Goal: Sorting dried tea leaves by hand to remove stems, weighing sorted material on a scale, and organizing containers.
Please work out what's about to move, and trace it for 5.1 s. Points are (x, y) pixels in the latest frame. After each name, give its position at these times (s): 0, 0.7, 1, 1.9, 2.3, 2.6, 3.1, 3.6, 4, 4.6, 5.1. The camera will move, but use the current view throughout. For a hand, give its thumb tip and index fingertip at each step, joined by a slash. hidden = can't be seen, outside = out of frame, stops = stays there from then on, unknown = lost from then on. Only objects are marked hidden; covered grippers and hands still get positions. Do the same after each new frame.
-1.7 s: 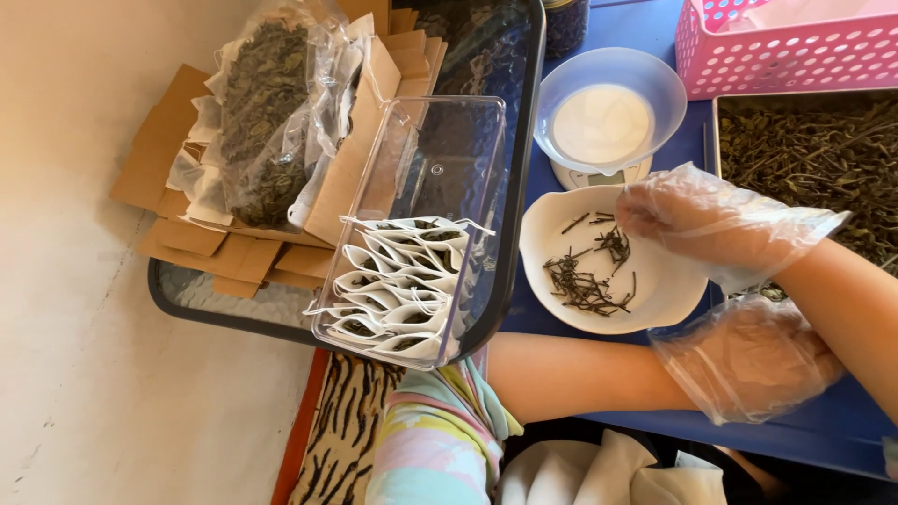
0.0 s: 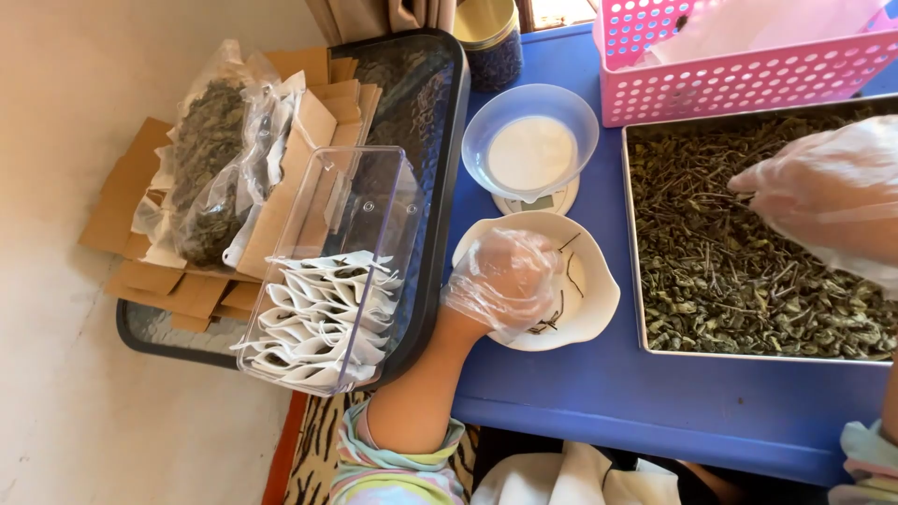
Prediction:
left hand: (520, 272)/(530, 253) (550, 293)/(579, 268) (659, 367)/(673, 317) (646, 346)/(659, 334) (594, 264)/(597, 226) (600, 286)/(616, 265) (628, 304)/(652, 273) (637, 321)/(650, 300) stops

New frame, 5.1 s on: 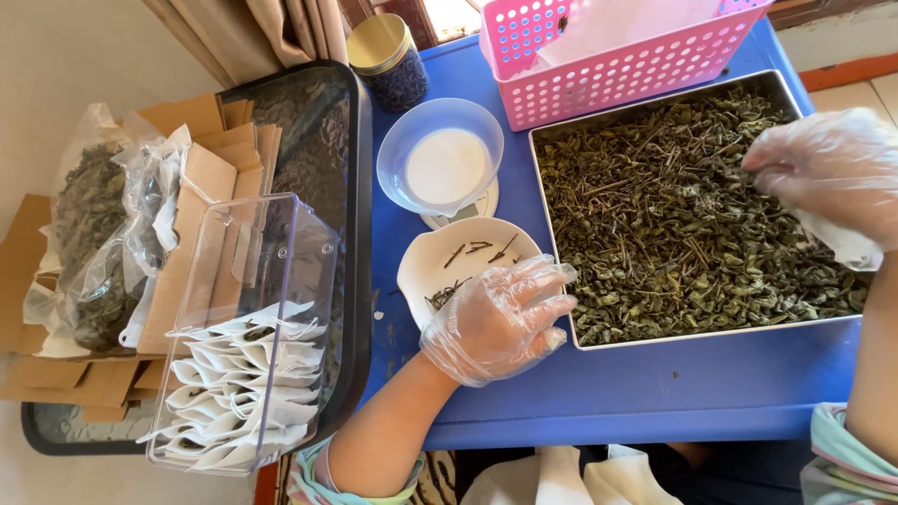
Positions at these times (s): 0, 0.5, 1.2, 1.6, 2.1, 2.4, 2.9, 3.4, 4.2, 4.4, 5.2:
right hand: (753, 179)/(740, 169) (696, 163)/(679, 150) (716, 171)/(704, 166) (674, 184)/(654, 182) (687, 166)/(702, 182) (690, 171)/(678, 158) (703, 172)/(694, 165) (668, 225)/(623, 171) (679, 173)/(665, 151) (684, 170)/(671, 140) (686, 170)/(660, 140)

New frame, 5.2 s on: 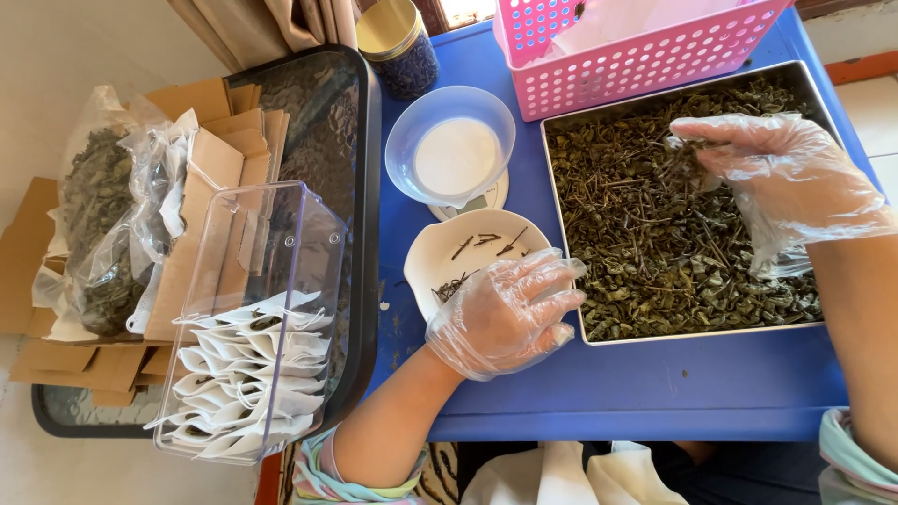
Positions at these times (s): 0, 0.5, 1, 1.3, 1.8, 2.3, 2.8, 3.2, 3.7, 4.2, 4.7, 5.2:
small bunch of dried tea stems: (697, 146) (685, 154) (697, 151) (687, 154) (691, 159) (581, 250) (565, 243) (518, 272) stops
left hand: (569, 318)/(576, 295) (572, 320)/(578, 296) (569, 318)/(578, 294) (570, 318)/(578, 294) (571, 316)/(578, 290) (571, 311)/(590, 280) (512, 289)/(518, 286) (444, 261)/(458, 278) (477, 269)/(484, 285) (493, 274)/(501, 285) (475, 258)/(490, 288) (475, 253)/(491, 229)
right hand: (705, 162)/(679, 131) (695, 154)/(684, 149) (703, 141)/(701, 141) (704, 144)/(704, 142) (700, 147)/(702, 148) (599, 236)/(592, 234) (580, 232)/(577, 230) (543, 262)/(514, 256) (585, 335)/(588, 318) (555, 281)/(543, 261) (560, 270)/(553, 276) (549, 271)/(532, 262)

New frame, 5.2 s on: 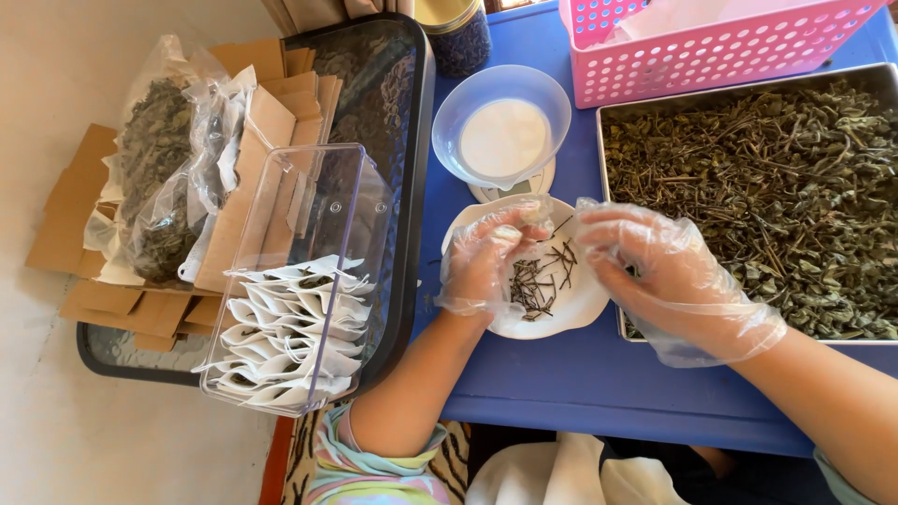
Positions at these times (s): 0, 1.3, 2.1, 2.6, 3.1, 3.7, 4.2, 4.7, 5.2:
small bunch of dried tea stems and leaves: hidden hidden (668, 206) (597, 246) (574, 248) (560, 250) stops
left hand: (514, 237)/(532, 214) (538, 257)/(552, 244) (609, 249)/(627, 206) (595, 259)/(610, 234) (575, 256)/(584, 235) (537, 256)/(570, 220) (557, 254)/(571, 221) (554, 243)/(554, 230) (554, 245)/(560, 229)
right hand: (594, 260)/(578, 249) (759, 176)/(738, 167) (678, 221)/(669, 214) (620, 257)/(605, 245) (612, 256)/(594, 244) (600, 269)/(582, 233) (591, 262)/(575, 249) (595, 257)/(572, 252) (599, 259)/(586, 247)

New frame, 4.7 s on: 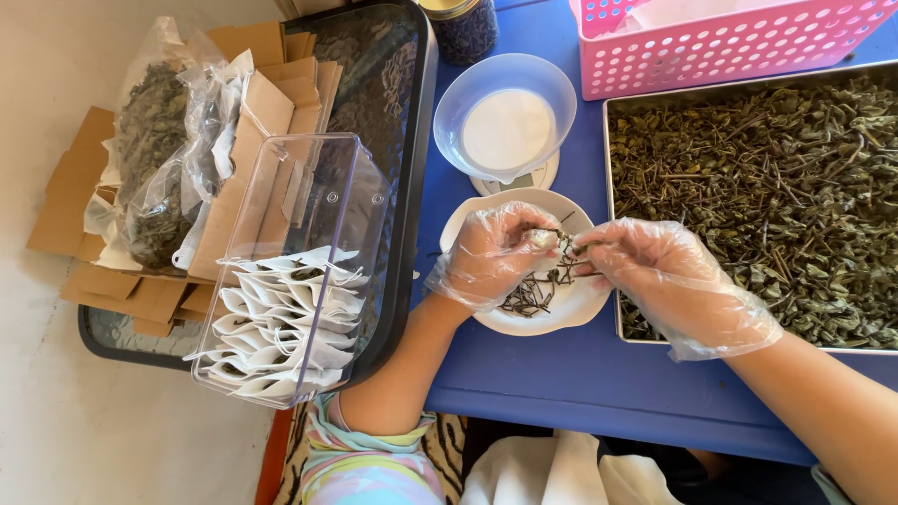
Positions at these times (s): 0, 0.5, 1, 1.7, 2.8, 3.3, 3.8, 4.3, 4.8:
small bunch of dried tea stems and leaves: (564, 248) (564, 245) (551, 236) (521, 229) (573, 249) hidden hidden hidden hidden
right hand: (594, 254)/(571, 248) (598, 257)/(584, 244) (592, 273)/(577, 265) (582, 300)/(565, 302) (606, 258)/(591, 252) (739, 189)/(718, 156) (692, 234)/(680, 195) (778, 172)/(751, 152) (702, 200)/(747, 231)

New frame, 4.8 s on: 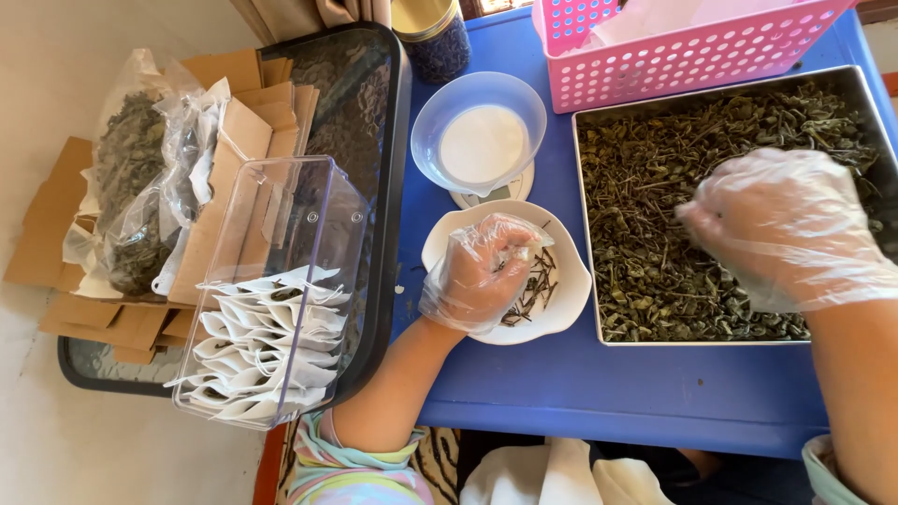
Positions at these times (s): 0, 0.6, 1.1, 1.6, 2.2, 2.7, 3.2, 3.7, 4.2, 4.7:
larger clump of dried tea stems and leaves: hidden hidden (675, 179) (685, 178) (556, 253) (539, 243) (534, 242) (530, 241) (524, 243) (533, 247)
left hand: (525, 253)/(536, 238) (527, 259)/(541, 242) (527, 260)/(540, 243) (529, 261)/(546, 244) (570, 272)/(579, 225) (534, 249)/(544, 222) (529, 246)/(538, 232) (523, 245)/(528, 225) (523, 242)/(526, 227) (548, 258)/(544, 235)
right hand: (676, 203)/(721, 231) (628, 209)/(636, 198) (690, 192)/(667, 164) (690, 199)/(668, 169) (566, 267)/(536, 242) (575, 261)/(559, 233) (576, 253)/(561, 238) (574, 267)/(559, 235) (569, 263)/(560, 244) (568, 267)/(557, 249)

